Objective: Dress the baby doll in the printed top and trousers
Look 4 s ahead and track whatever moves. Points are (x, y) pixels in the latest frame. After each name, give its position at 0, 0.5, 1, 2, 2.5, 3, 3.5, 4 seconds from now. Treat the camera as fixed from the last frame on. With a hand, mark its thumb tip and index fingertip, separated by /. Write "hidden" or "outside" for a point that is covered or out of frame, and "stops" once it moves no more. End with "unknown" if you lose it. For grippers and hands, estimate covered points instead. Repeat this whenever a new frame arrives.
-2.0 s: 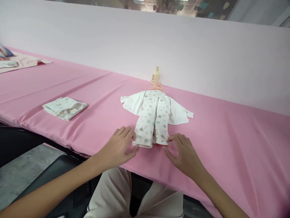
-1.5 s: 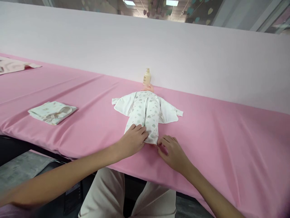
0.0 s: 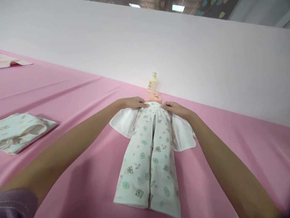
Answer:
left hand: (150, 108)/(142, 108) (140, 109)/(140, 110) (142, 107)/(143, 115) (146, 108)/(150, 115) (146, 108)/(147, 118) (147, 111)/(148, 117) stops
right hand: (159, 106)/(163, 109) (168, 114)/(169, 118) (169, 111)/(164, 118) (164, 112)/(160, 118) (163, 113)/(161, 118) (165, 113)/(165, 122) (165, 113)/(166, 123) (169, 116)/(167, 121)

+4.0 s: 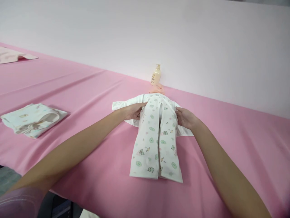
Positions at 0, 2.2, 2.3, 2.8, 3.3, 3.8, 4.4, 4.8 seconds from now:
white printed baby trousers: (157, 137) (154, 149) stops
left hand: (151, 103)/(151, 108) (122, 111)/(115, 110) (122, 112)/(115, 110) (118, 110)/(113, 114) (158, 116)/(152, 114) (151, 120)/(152, 118) (137, 123)/(134, 123) (131, 127)/(126, 130)
right hand: (172, 108)/(170, 112) (190, 128)/(198, 129) (189, 128)/(197, 130) (196, 127)/(203, 133) (162, 119)/(170, 119) (161, 123)/(161, 125) (176, 131)/(176, 132) (179, 138)/(184, 143)

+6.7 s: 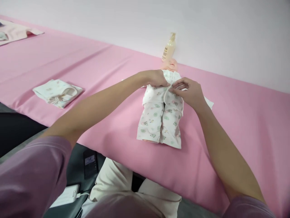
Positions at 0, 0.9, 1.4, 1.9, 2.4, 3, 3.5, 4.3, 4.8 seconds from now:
right hand: (170, 90)/(173, 87) (169, 88)/(171, 85) (170, 87)/(172, 86) (170, 87)/(172, 85) (171, 88)/(173, 86) (168, 88)/(172, 85) (169, 87)/(172, 86) (179, 76)/(173, 73) (177, 75)/(177, 73)

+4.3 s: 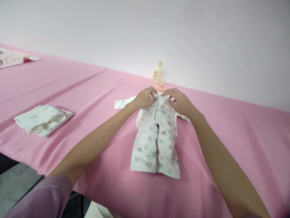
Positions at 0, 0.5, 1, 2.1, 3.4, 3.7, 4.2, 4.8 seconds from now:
left hand: (157, 99)/(157, 95) (161, 98)/(159, 98) (163, 96)/(160, 99) (162, 100)/(159, 100) (164, 100)/(158, 103) (164, 101)/(160, 103) (166, 98)/(161, 99) (164, 98)/(159, 99)

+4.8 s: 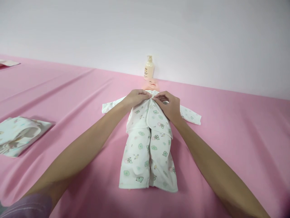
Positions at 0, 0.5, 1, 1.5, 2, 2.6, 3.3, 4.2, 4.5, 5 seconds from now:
left hand: (155, 97)/(150, 98) (155, 96)/(151, 99) (156, 96)/(150, 96) (156, 96)/(149, 93) (152, 97)/(148, 93) (149, 90)/(150, 90) (151, 88)/(153, 90) (152, 89)/(152, 90) (151, 89)/(152, 89) (153, 89)/(151, 89)
right hand: (154, 98)/(155, 98) (153, 99)/(155, 98) (152, 97)/(156, 95) (153, 97)/(155, 95) (157, 95)/(157, 92) (152, 90)/(154, 90) (152, 91)/(153, 89) (152, 90)/(154, 92) stops

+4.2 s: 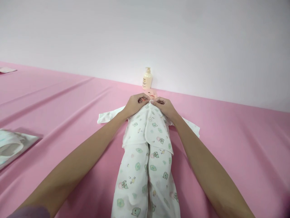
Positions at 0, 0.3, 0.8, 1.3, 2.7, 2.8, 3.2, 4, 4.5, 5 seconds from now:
left hand: (150, 100)/(150, 101) (149, 100)/(150, 100) (151, 100)/(149, 100) (150, 99)/(149, 102) (151, 102)/(147, 102) (151, 103)/(147, 102) (151, 102)/(147, 103) (150, 102)/(144, 102) (144, 101)/(141, 100) (112, 119)/(111, 113)
right hand: (150, 101)/(152, 103) (149, 102)/(150, 102) (149, 102)/(150, 102) (149, 102)/(150, 102) (150, 103)/(152, 99) (150, 103)/(152, 100) (150, 103)/(152, 100) (150, 104)/(152, 100) (157, 102)/(160, 102) (190, 128)/(189, 124)

